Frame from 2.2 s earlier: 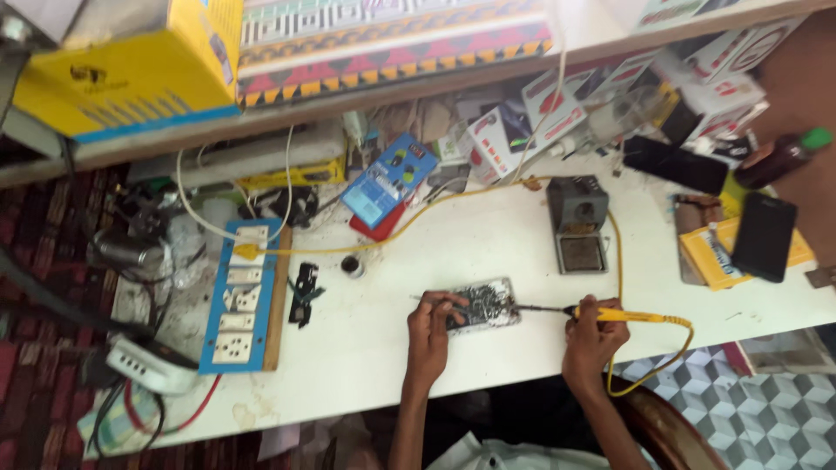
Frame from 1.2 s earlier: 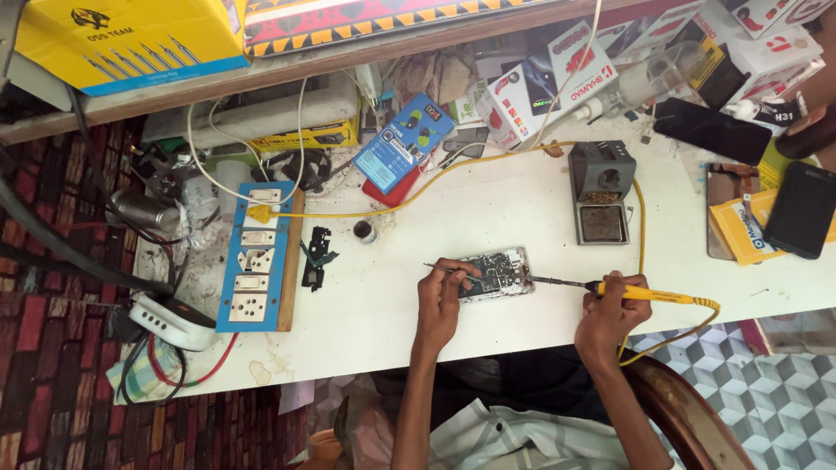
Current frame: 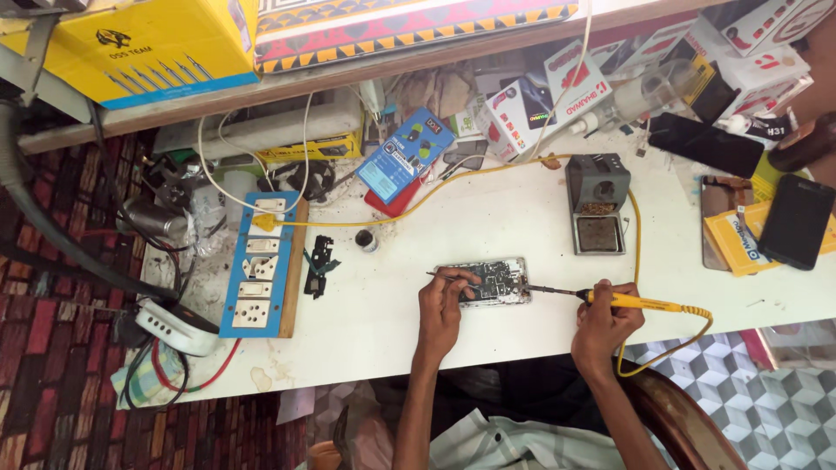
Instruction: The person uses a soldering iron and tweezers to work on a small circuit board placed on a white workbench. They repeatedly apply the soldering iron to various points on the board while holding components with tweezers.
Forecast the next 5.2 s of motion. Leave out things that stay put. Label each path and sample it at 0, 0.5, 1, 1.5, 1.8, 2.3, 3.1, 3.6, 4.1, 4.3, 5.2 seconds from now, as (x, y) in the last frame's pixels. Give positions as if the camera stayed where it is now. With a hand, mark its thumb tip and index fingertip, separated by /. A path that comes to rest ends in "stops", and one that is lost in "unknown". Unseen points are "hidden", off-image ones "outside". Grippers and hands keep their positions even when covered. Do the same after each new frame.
yellow soldering iron: (614, 299) (615, 292) (617, 296) (615, 298) (622, 293) (611, 284) (619, 287) (623, 281) stops
right hand: (604, 279)/(604, 297) (602, 276)/(602, 293) (605, 278)/(605, 294) (608, 276)/(607, 294) (611, 272)/(609, 291) (602, 267)/(602, 287) (611, 267)/(612, 284) (617, 263)/(614, 282) stops

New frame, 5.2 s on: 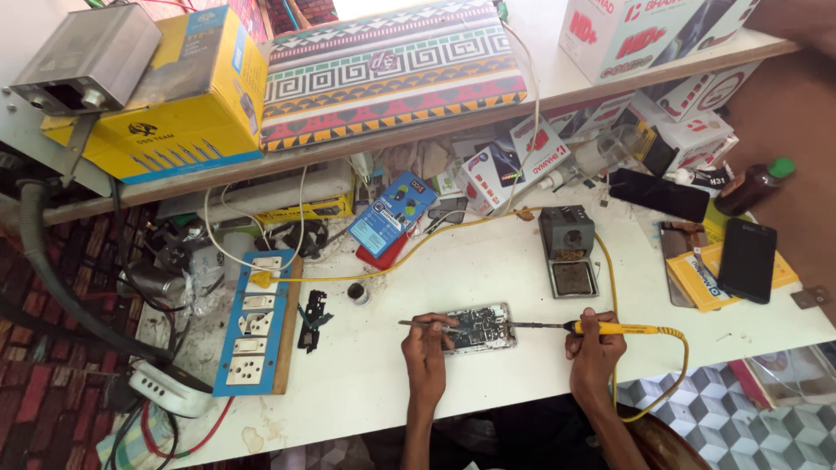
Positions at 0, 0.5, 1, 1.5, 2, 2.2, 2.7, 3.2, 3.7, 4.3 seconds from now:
metal tweezers: (430, 325) (401, 362) (417, 307) (412, 312) (412, 308) (417, 311) (437, 317) (434, 318) (412, 310) (412, 320)
left hand: (438, 320)/(449, 321) (436, 342)/(438, 324) (423, 304)/(431, 299) (415, 306)/(424, 301) (413, 307)/(424, 301) (422, 307)/(431, 301) (444, 319)/(450, 315) (437, 314)/(446, 309) (404, 312)/(405, 302) (403, 324)/(414, 309)

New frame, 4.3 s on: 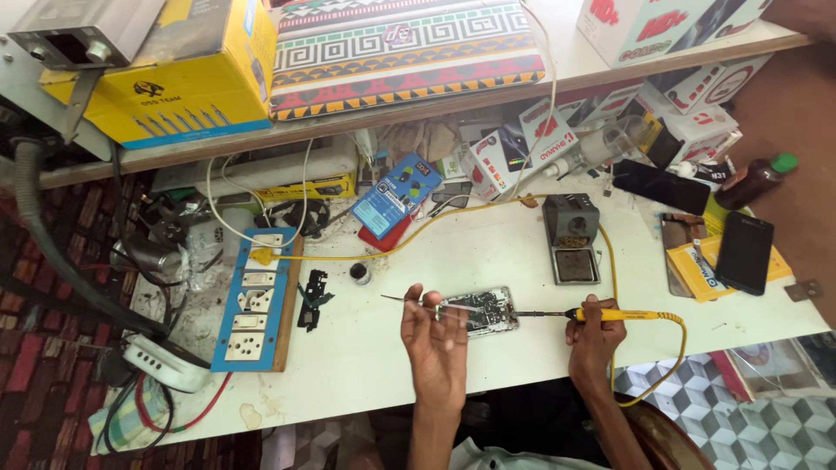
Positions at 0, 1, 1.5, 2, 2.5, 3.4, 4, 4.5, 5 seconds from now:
metal tweezers: (423, 303) (462, 304) (400, 301) (428, 304) (439, 299) (444, 294) (439, 296) (432, 303) (440, 309)
left hand: (415, 307)/(425, 292) (481, 318)/(478, 313) (399, 294)/(408, 290) (431, 297)/(439, 291) (443, 291)/(454, 292) (446, 287)/(458, 289) (443, 292)/(457, 292) (434, 300)/(445, 293) (446, 306)/(456, 306)
right hand: (593, 296)/(589, 318) (592, 297)/(590, 315) (586, 299)/(585, 317) (584, 298)/(582, 317) (587, 294)/(585, 313) (586, 297)/(584, 316) (586, 293)/(587, 310) (575, 295)/(575, 313) (577, 293)/(577, 310)

